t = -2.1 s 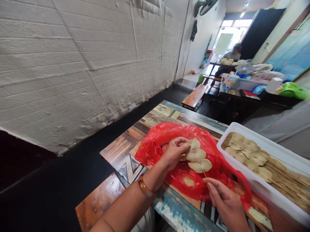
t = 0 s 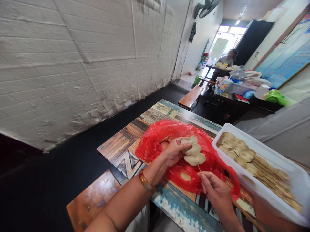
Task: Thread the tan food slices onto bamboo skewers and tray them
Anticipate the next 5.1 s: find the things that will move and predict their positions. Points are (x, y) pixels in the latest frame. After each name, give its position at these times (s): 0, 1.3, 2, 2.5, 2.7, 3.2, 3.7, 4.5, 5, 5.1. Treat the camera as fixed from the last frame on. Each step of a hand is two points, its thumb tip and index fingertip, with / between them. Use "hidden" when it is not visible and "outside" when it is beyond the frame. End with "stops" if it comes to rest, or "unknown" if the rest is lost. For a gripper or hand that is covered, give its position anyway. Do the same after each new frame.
bamboo skewer with tan slices: (194, 154) (188, 150) (189, 151) (192, 153) (195, 152) (196, 152) (200, 150) (200, 151) (203, 151) (207, 149)
tan food slice: (190, 141) (185, 139) (186, 141) (189, 141) (191, 142) (190, 141) (196, 140) (193, 140) (197, 139) (205, 138)
left hand: (193, 146)/(193, 140) (186, 139)/(186, 142) (188, 141)/(189, 144) (190, 142)/(192, 144) (193, 146)/(195, 144) (194, 146)/(196, 145) (196, 148)/(198, 143) (200, 154)/(200, 144) (198, 152)/(197, 142) (191, 142)/(189, 137)
right hand: (201, 177)/(196, 177) (197, 172)/(192, 171) (195, 169)/(190, 169) (196, 167)/(191, 165) (199, 167)/(193, 164) (200, 167)/(195, 168) (205, 166)/(198, 167) (202, 166)/(197, 169) (206, 167)/(201, 168) (211, 166)/(205, 166)

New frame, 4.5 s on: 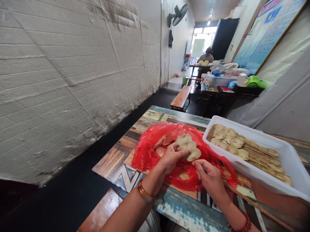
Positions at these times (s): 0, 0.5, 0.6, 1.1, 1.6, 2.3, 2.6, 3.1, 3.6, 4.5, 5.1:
bamboo skewer with tan slices: (191, 149) (194, 148) (198, 145) (203, 145) (207, 145) (207, 145) (206, 145) (204, 143) (199, 147) (193, 150) (192, 150)
tan food slice: (184, 140) (188, 138) (194, 136) (198, 135) (202, 135) (202, 135) (201, 135) (200, 134) (194, 136) (188, 141) (187, 142)
tan food slice: hidden hidden hidden hidden hidden (171, 147) (173, 145) (179, 150) (183, 133) (177, 136) (177, 135)
left hand: (189, 152)/(190, 142) (187, 150)/(187, 141) (180, 142)/(179, 138) (179, 153)/(178, 152) (179, 152)/(174, 154) (171, 144)/(169, 147) (171, 144)/(171, 145) (181, 152)/(180, 149) (183, 133)/(181, 130) (177, 136)/(176, 135) (178, 136)/(177, 137)
right hand: (196, 163)/(193, 167) (199, 163)/(196, 165) (204, 161)/(200, 162) (211, 162)/(205, 163) (217, 162)/(209, 165) (216, 163)/(209, 165) (214, 161)/(208, 164) (213, 160)/(207, 162) (208, 162)/(203, 166) (201, 165)/(197, 168) (200, 165)/(196, 168)

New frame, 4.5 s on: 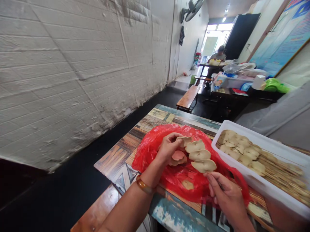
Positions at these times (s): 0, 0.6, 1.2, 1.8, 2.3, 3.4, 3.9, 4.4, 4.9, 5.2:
bamboo skewer with tan slices: (201, 157) (199, 157) (192, 160) (194, 159) stops
tan food slice: (195, 146) (194, 147) (186, 151) (189, 150) stops
tan food slice: (184, 140) (183, 139) (179, 136) (180, 135) (181, 135) (185, 137) (185, 138) (183, 138) (185, 141) (184, 140)
left hand: (184, 140)/(183, 139) (185, 140)/(183, 141) (180, 136)/(178, 134) (181, 137)/(177, 135) (182, 137)/(177, 135) (183, 139)/(182, 137) (186, 141)/(182, 131) (184, 139)/(179, 131) (186, 141)/(182, 133) (184, 139)/(182, 133)
right hand: (209, 176)/(204, 177) (207, 176)/(202, 178) (202, 179)/(198, 182) (204, 179)/(199, 179) (202, 178)/(197, 179) (200, 177)/(196, 179) (199, 176)/(195, 176) (201, 178)/(197, 180) stops

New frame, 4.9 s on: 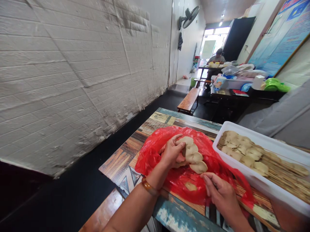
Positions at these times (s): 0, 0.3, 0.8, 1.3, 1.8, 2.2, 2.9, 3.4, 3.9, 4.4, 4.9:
left hand: (187, 143)/(184, 135) (185, 141)/(183, 135) (184, 140)/(181, 135) (182, 140)/(180, 134) (182, 140)/(180, 135) (183, 141)/(181, 135) (184, 142)/(182, 132) (184, 144)/(184, 133) (182, 138)/(186, 137) (184, 140)/(183, 142) (183, 140)/(183, 141)

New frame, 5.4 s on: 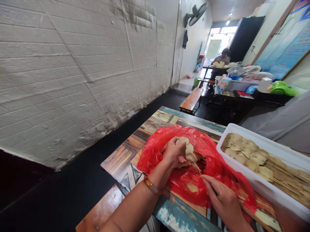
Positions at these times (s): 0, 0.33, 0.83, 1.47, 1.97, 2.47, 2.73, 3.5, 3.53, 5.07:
bamboo skewer with tan slices: (192, 157) (191, 158) (194, 157) (193, 155) (193, 156) (195, 154) (198, 151) (195, 147) (195, 147) (191, 148)
tan food slice: (189, 149) (189, 150) (191, 149) (190, 148) (191, 148) (192, 147) (196, 144) (192, 140) (193, 140) (187, 140)
tan food slice: (184, 141) (183, 143) (186, 141) (186, 139) (187, 141) (189, 140) (191, 138) (189, 135) (189, 134) (184, 135)
left hand: (187, 141)/(183, 142) (187, 143)/(183, 143) (188, 140)/(186, 141) (186, 139)/(188, 142) (188, 141)/(189, 144) (187, 139)/(189, 143) (193, 144)/(195, 145) (188, 141)/(190, 144) (190, 142)/(191, 144) (186, 135)/(187, 133)
right hand: (206, 184)/(200, 178) (207, 186)/(200, 177) (208, 181)/(202, 177) (205, 179)/(201, 177) (205, 180)/(201, 179) (206, 177)/(201, 176) (207, 174)/(201, 174) (206, 176)/(201, 175) (206, 176)/(201, 175) (209, 171)/(203, 174)

